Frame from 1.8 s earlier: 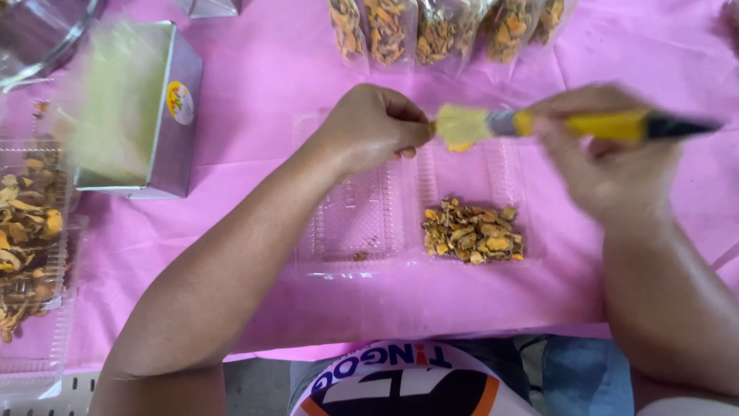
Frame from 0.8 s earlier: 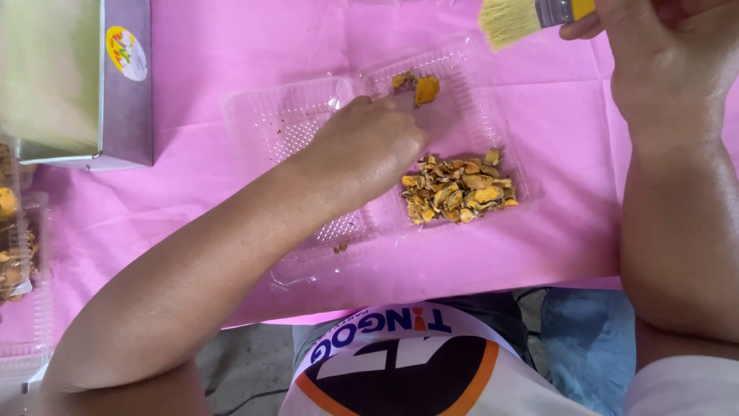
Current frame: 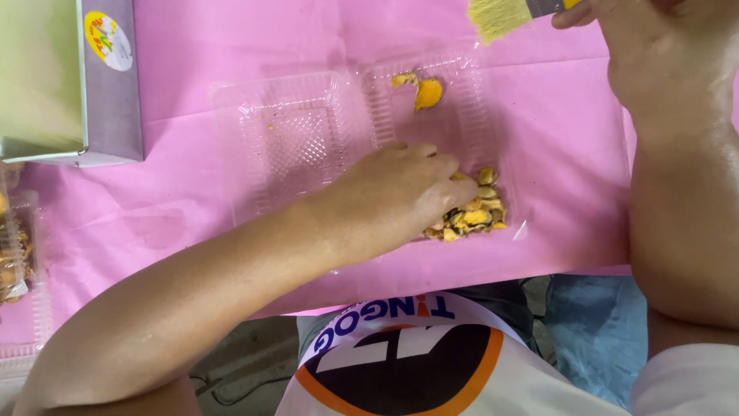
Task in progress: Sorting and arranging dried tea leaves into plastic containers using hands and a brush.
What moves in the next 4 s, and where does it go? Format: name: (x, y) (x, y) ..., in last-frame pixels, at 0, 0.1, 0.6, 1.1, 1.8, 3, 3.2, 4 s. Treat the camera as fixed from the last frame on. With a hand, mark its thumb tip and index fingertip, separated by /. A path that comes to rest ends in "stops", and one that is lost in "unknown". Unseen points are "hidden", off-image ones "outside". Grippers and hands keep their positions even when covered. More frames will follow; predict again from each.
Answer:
yellow-handled paintbrush: (566, 3) (536, 13) outside outside (587, 3) (612, 153) (676, 134) (690, 144)
oval dried orange-brown slice: hidden hidden hidden hidden (432, 179) (437, 176) (412, 106) (396, 108)
left hand: (424, 199)/(446, 207) (433, 226)/(432, 215) (434, 190)/(449, 195) (405, 197)/(420, 209) (426, 174)/(422, 184) (426, 149)/(438, 140) (402, 103)/(393, 121) (417, 217)/(414, 228)
right hand: outside/(568, 10) outside/(564, 19) outside/(569, 7) outside outside (638, 131)/(625, 121) (702, 104)/(664, 106) (731, 130)/(700, 125)

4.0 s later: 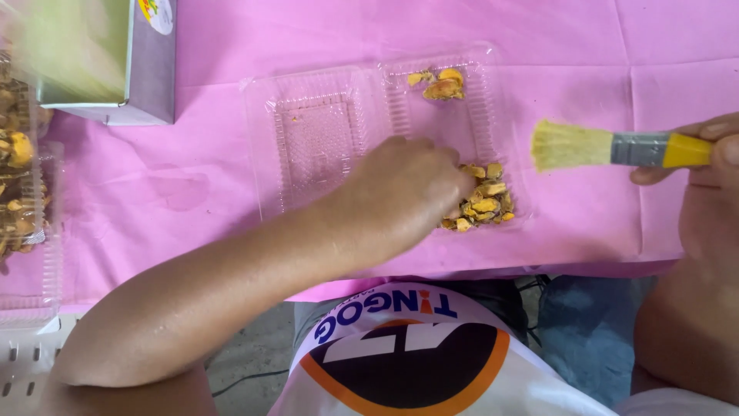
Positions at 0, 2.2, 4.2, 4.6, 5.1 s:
yellow-handled paintbrush: (693, 150) (542, 152) (542, 152) (546, 139) (520, 112)
left hand: (437, 199)/(434, 209) (397, 213)/(415, 201) (415, 190)/(426, 194) (420, 182)/(426, 191) (416, 138)/(415, 145)
right hand: (730, 140)/(702, 135) (724, 91)/(712, 70) (567, 179)/(536, 153) (552, 164)/(527, 141) (529, 138)/(491, 121)

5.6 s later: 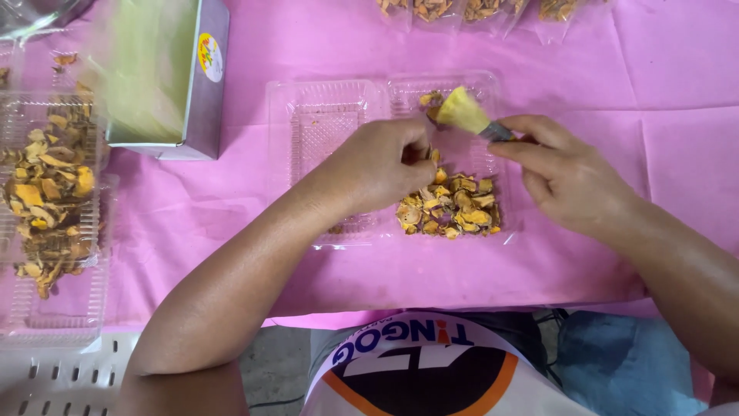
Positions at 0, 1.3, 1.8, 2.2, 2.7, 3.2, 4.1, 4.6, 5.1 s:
yellow-handled paintbrush: (522, 142) (586, 195) (427, 195) (433, 198) (629, 172) (522, 202) (687, 163) (655, 171) (647, 171)
clear plastic clamshell container: (389, 159) (389, 159) (383, 146) (378, 138) (386, 146) stops
round dried yellow slice: hidden hidden (427, 163) (414, 155) (429, 160) hidden hidden (432, 93) (432, 93)
left hand: (428, 169)/(413, 173) (442, 194)/(446, 198) (425, 164)/(429, 160) (410, 156)/(417, 148) (422, 155)/(428, 150) (414, 137)/(424, 127) (415, 98)/(423, 98) (400, 183)/(415, 194) (402, 176)/(421, 185)
right hand: (531, 160)/(492, 147) (606, 210)/(602, 162) (481, 241)/(430, 231) (438, 250)/(420, 246) (712, 200)/(719, 167) (616, 277)/(555, 197) outside/(710, 150) outside/(673, 155) outside/(670, 153)

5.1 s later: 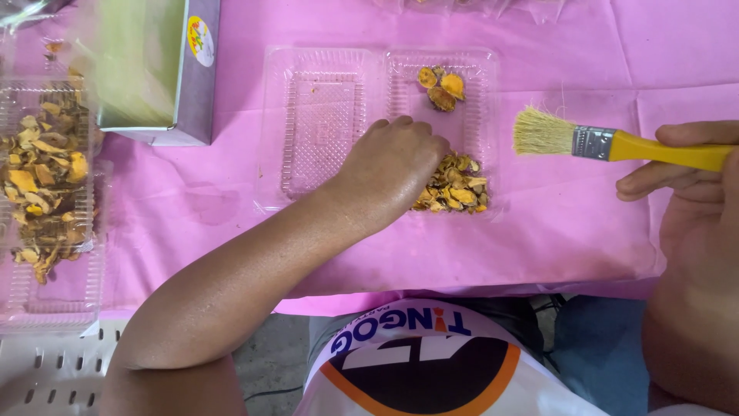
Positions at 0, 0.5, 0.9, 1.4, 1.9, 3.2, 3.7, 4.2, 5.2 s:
yellow-handled paintbrush: (642, 149) (636, 152) (628, 155) (572, 161) (623, 143) (632, 163) (600, 168) (560, 199) (583, 147)
thin dried orange slice: hidden hidden hidden (443, 126) (428, 70) (422, 78) stops
left hand: (398, 162)/(418, 172) (391, 160)/(412, 177) (404, 164)/(441, 158) (436, 129)/(449, 84) (420, 77)/(433, 54) (441, 186)/(452, 200) (438, 165)/(443, 170) (447, 132)/(438, 144) (448, 119)/(452, 133)
right hand: outside/(667, 133) outside/(671, 142) (735, 150)/(695, 141) (630, 165)/(639, 147) (711, 138)/(695, 127) (720, 170)/(710, 142) (690, 176)/(683, 159) (615, 219)/(617, 209) (665, 113)/(663, 116)

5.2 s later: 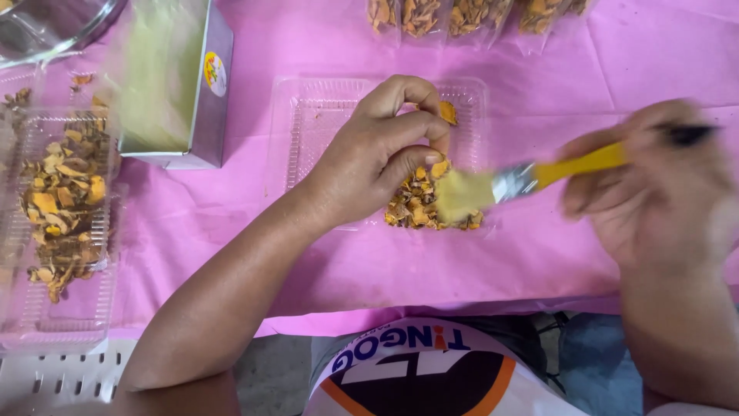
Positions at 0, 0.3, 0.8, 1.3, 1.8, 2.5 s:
yellow-handled paintbrush: (566, 169) (598, 164) (619, 181) (606, 183) (561, 180) (585, 140)
pale oblong dried slice: (440, 168) (430, 151) (416, 130) (406, 114) stops
left hand: (440, 144)/(444, 157) (421, 110)/(424, 107) (392, 143)/(410, 150) (389, 172)/(404, 182) (422, 195)/(427, 192) (427, 160)/(432, 158)
right hand: (638, 137)/(635, 140) (664, 146)/(659, 135) (699, 172)/(683, 159) (681, 174)/(665, 166) (627, 170)/(612, 166) (658, 137)/(641, 132)

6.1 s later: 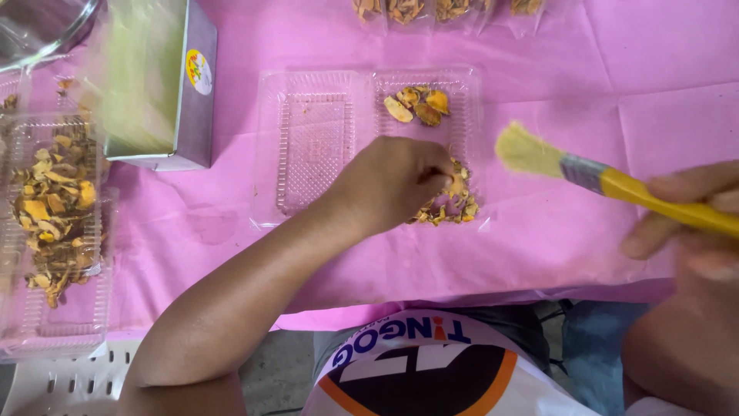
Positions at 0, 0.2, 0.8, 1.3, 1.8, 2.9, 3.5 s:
yellow-handled paintbrush: hidden (575, 188) (611, 124) (627, 157) (637, 168) (557, 157) (556, 161)
dried tan-yellow slice: (451, 181) (448, 169) (435, 126) hidden hidden (400, 104) (400, 104)
left hand: (436, 176)/(439, 191) (431, 150)/(423, 169) (426, 128)/(433, 125) (375, 87)/(385, 109) (389, 150)/(399, 165) (426, 178)/(453, 168) (442, 195)/(455, 206)

